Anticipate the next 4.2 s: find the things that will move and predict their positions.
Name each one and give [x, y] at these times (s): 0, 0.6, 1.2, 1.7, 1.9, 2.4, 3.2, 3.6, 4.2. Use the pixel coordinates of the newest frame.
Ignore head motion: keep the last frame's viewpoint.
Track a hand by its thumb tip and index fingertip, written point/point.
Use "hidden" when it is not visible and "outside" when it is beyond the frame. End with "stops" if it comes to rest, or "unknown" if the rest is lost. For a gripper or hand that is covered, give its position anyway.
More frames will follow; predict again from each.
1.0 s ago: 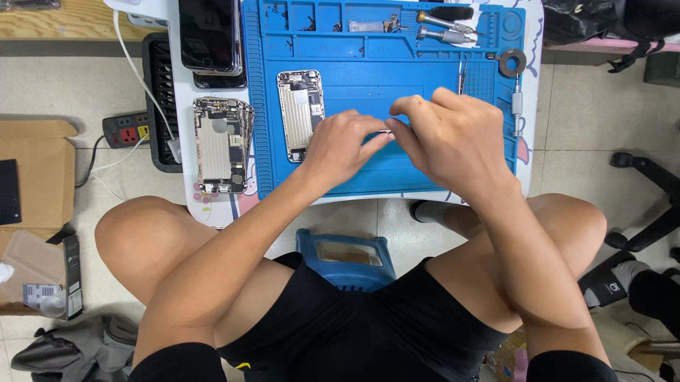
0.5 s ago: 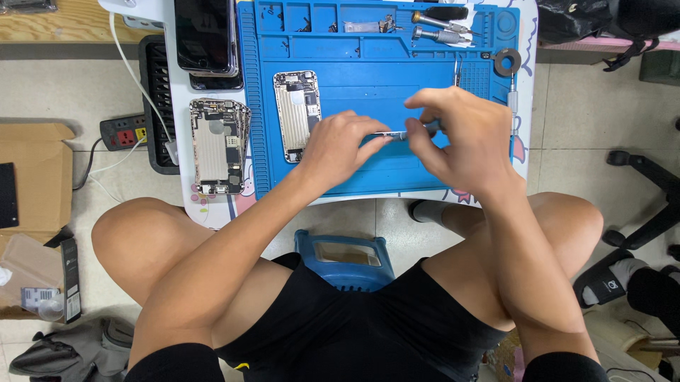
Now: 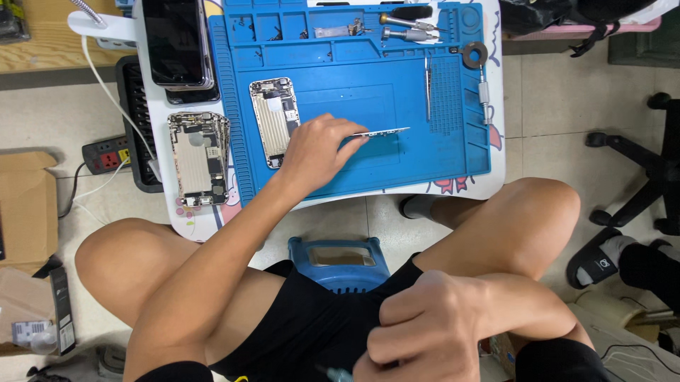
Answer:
light blue precision screwdriver: [340, 376] [333, 339] [444, 66] [401, 70] [398, 78] [387, 84] [404, 100] stops
left hand: [365, 139]/[367, 132] [353, 143]/[358, 135] [369, 143]/[368, 127] [370, 138]/[370, 134] [370, 137]/[370, 132] [370, 139]/[370, 133] [360, 118]/[363, 111] [365, 118]/[367, 116] [363, 117]/[369, 112]
right hand: [382, 350]/[396, 360] [386, 306]/[351, 335] [451, 50]/[453, 58] [413, 59]/[394, 66] [396, 66]/[391, 72] [383, 77]/[375, 78] [416, 78]/[401, 96] stops

